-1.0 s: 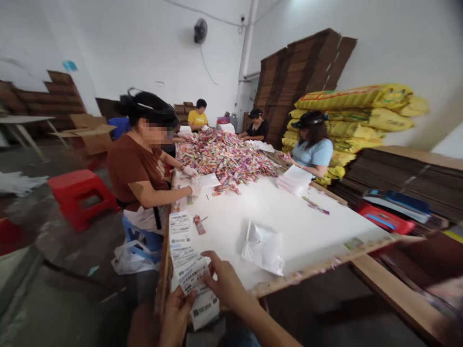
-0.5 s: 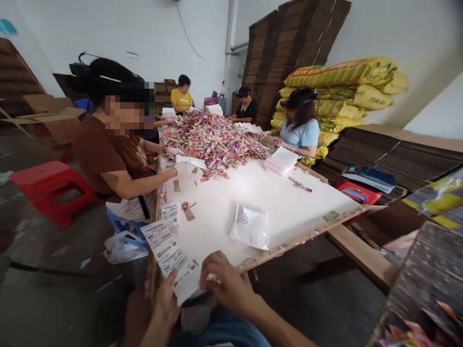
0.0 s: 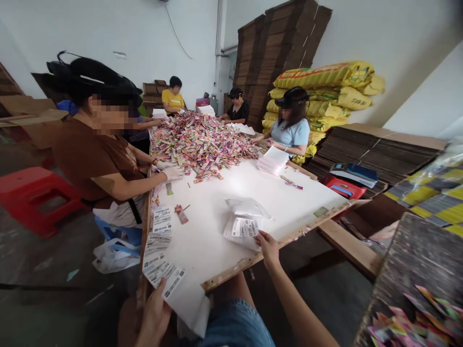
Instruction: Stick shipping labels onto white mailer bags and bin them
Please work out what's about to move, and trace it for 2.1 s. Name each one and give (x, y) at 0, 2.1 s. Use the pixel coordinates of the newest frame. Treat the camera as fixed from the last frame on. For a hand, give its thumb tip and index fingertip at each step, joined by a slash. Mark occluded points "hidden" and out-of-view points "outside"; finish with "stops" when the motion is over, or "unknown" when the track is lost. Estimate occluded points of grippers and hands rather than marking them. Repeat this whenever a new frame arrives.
strip of shipping labels: (161, 265) (170, 258)
white mailer bag: (247, 218) (214, 246)
left hand: (171, 278)/(167, 268) (180, 277)/(177, 266)
right hand: (257, 232)/(256, 231) (238, 240)/(243, 231)

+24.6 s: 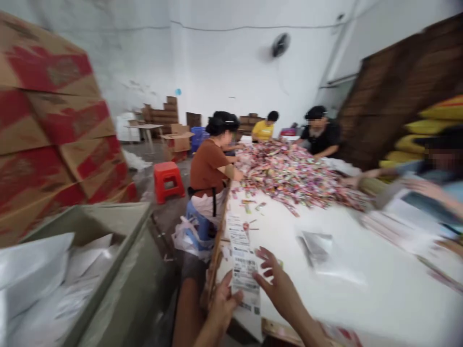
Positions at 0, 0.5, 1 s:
strip of shipping labels: hidden (245, 256) (234, 262)
shipping label: hidden (245, 296) (369, 262)
right hand: (257, 272)/(260, 251) (262, 306)/(253, 299) (385, 253)/(382, 259)

